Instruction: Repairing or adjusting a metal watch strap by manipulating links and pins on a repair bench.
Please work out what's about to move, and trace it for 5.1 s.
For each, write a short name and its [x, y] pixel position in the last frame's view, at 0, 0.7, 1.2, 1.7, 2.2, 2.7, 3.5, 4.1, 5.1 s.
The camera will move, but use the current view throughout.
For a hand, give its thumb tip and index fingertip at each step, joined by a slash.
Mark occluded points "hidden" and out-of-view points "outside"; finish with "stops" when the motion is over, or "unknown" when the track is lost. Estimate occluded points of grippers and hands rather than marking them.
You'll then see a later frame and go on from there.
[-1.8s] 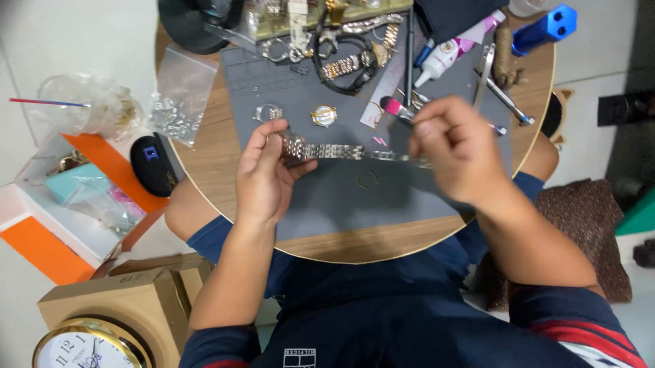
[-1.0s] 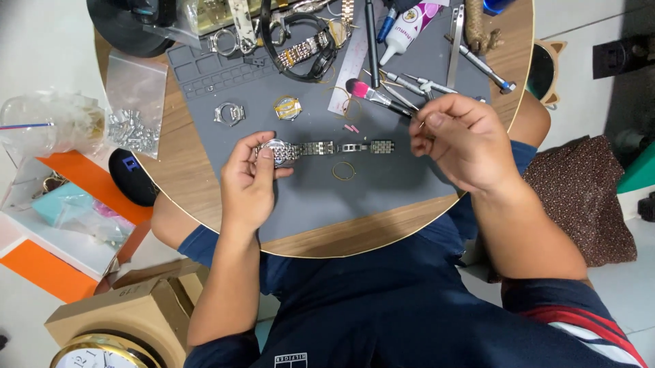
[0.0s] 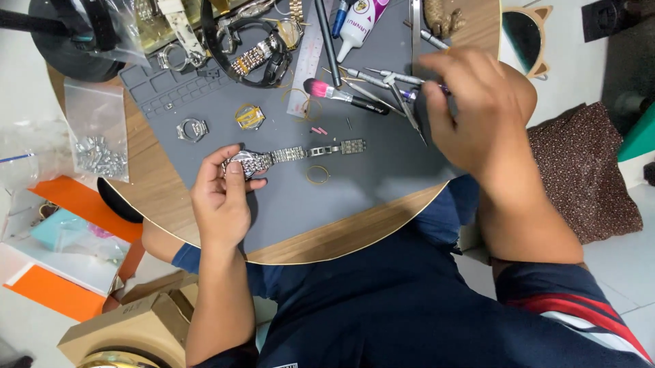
silver metal-strap watch: [289, 155] [285, 155] [281, 158] [278, 159] [279, 166] [274, 162] [271, 167] [262, 171] [265, 168]
black wristwatch: [254, 53] [254, 53] [254, 53] [235, 87] [219, 107] [219, 107] [219, 107] [217, 87] [172, 91]
gold and silver two-tone watch: [268, 48] [268, 48] [268, 48] [268, 48] [262, 74] [255, 99] [255, 99] [246, 95] hidden
pink and black brush: [346, 97] [346, 97] [324, 81] hidden hidden hidden hidden hidden hidden
left hand: [235, 163]/[236, 149] [234, 164]/[236, 149] [234, 168]/[236, 152] [232, 171]/[236, 155] [228, 176]/[236, 158] stops
right hand: [424, 94]/[414, 69] [360, 111]/[355, 82] [326, 108]/[309, 68] [262, 105]/[249, 89] [285, 104]/[278, 86] [250, 85]/[224, 55] [254, 52]/[240, 45] [241, 121]/[218, 96] [226, 83]/[167, 70]

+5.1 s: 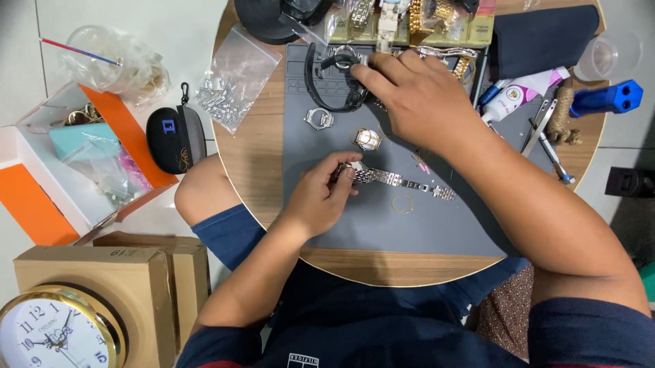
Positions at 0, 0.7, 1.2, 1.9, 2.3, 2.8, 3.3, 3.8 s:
black wristwatch: [336, 80] [324, 89] stops
dark fabric pouch: [540, 41] [540, 41] [540, 41] [540, 41] [520, 41] [585, 57] [423, 58] [408, 73]
silver watch case with strap stubs: [344, 57] [341, 55] [378, 84] [382, 82] [382, 82] [382, 82] hidden hidden
white and purple glue tube: [520, 94] [520, 94] [520, 94] [520, 94] [520, 94] [520, 94] [520, 94] [581, 68]
blue and white pen: [491, 93] [491, 93] [491, 93] [491, 93] [491, 93] [491, 93] [491, 93] [531, 39]
right hand: [396, 97]/[361, 65] [359, 97]/[338, 59] [375, 102]/[393, 86] [521, 82]/[540, 27] [534, 54]/[520, 42] [611, 65]/[600, 56] [390, 123]/[379, 101] [477, 95]/[509, 60]

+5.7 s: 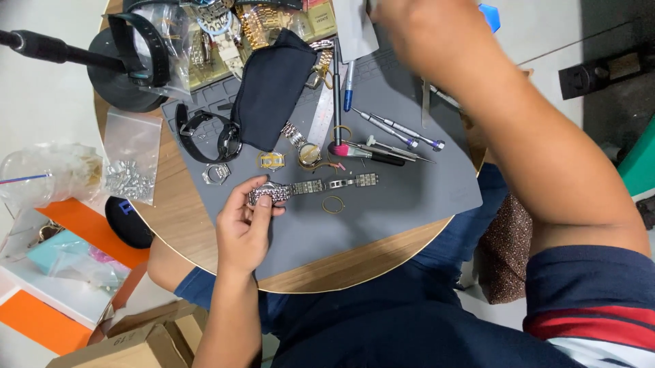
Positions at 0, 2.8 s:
white cloth: [356, 31] [338, 60]
right hand: [413, 28]/[395, 29] [376, 55]/[398, 63]

